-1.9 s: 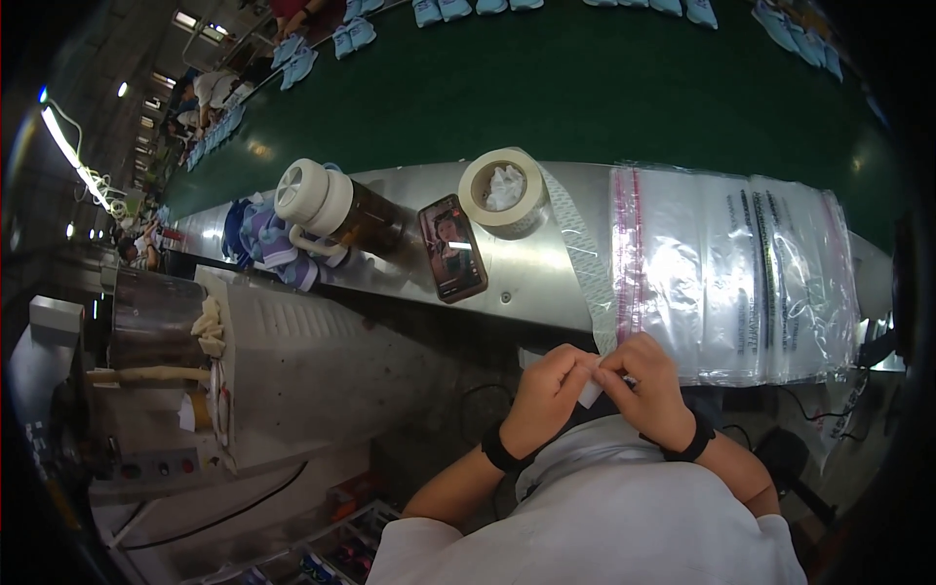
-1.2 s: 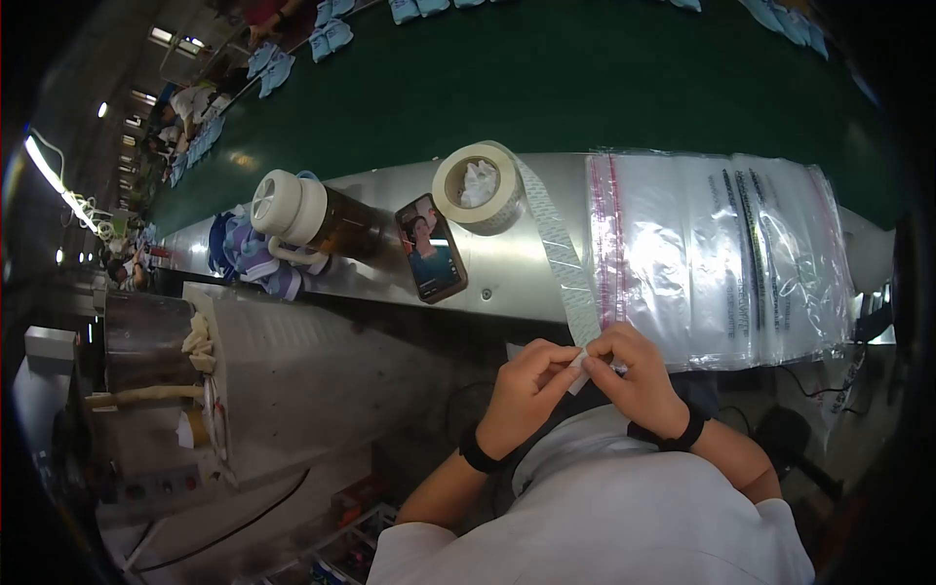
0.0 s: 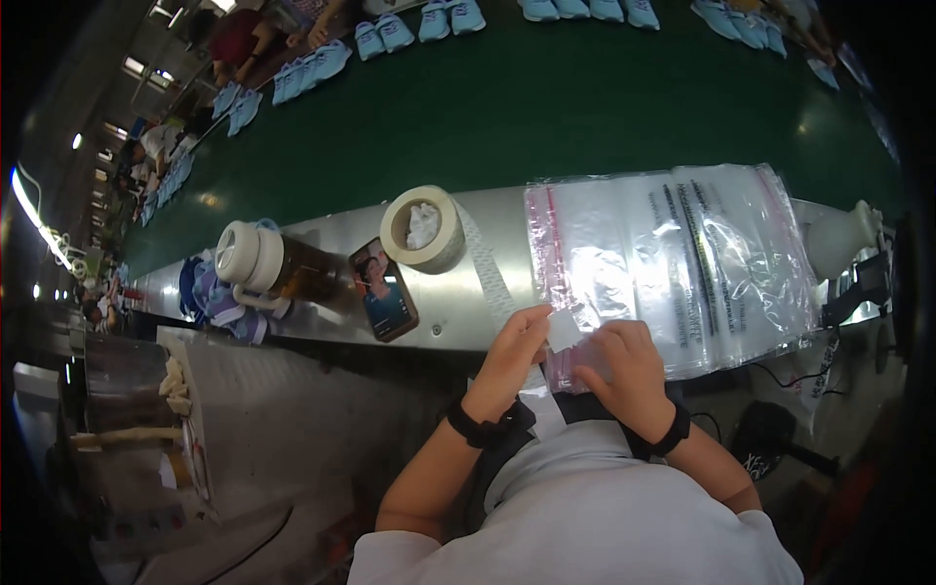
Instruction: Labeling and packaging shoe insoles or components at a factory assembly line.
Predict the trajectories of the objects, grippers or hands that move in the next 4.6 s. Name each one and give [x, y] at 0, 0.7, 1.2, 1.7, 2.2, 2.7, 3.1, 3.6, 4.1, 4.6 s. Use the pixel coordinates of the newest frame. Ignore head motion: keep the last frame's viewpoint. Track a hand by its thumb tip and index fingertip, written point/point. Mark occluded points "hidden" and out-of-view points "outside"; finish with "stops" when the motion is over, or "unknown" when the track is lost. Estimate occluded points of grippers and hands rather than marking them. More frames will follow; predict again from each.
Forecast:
strip of labels on a roll: [487, 271] [487, 271] [487, 271] [487, 271] [487, 271] [487, 271] [487, 271] [487, 271] [477, 308] [509, 304]
small white label: [563, 329] [595, 293] [633, 301] [667, 310] [591, 305] [615, 262] [640, 281] [642, 286] hidden hidden
clear plastic bag with pink seal: [622, 275] [633, 263] [636, 271] [633, 271] [628, 271] [633, 268] [623, 264] [629, 272] [745, 259] [745, 258]
left hand: [540, 323]/[553, 315] [579, 281]/[606, 280] [601, 291]/[625, 279] [639, 299]/[647, 279] [571, 306]/[584, 291] [606, 255]/[627, 266] [635, 264]/[642, 272] [530, 314]/[551, 312] [487, 378]/[491, 373] [511, 317]/[528, 312]
right hand: [581, 369]/[592, 352] [609, 313]/[620, 308] [645, 299]/[645, 292] [658, 289]/[657, 284] [678, 286]/[674, 288] [659, 292]/[650, 297] [661, 315]/[658, 293] [636, 332]/[635, 312] [812, 320]/[812, 313] [565, 372]/[572, 384]

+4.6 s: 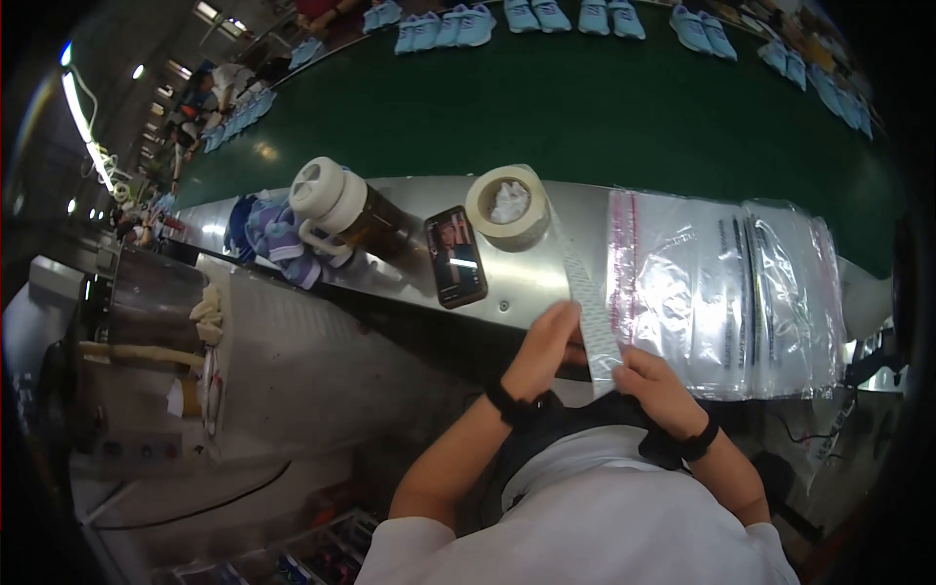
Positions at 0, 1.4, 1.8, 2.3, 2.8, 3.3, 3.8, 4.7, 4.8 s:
strip of labels on a roll: [584, 290] [578, 254] [565, 248] [565, 248] [565, 248] [565, 248] [565, 248] [573, 267] [570, 267]
small white label: hidden hidden hidden hidden hidden [683, 280] [690, 308] hidden hidden
left hand: [574, 307]/[589, 306] [578, 366]/[581, 366] [617, 372]/[623, 337] [632, 386]/[627, 342] [630, 384]/[625, 344] [671, 267]/[689, 280] [679, 267]/[686, 304] [578, 360]/[579, 358] [581, 357]/[585, 355]
right hand: [615, 369]/[619, 383] [609, 385]/[612, 383] [641, 328]/[659, 315] [664, 313]/[674, 309] [676, 310]/[682, 308] [707, 312]/[705, 316] [683, 358]/[702, 311] [781, 363]/[787, 349] [745, 367]/[747, 353]

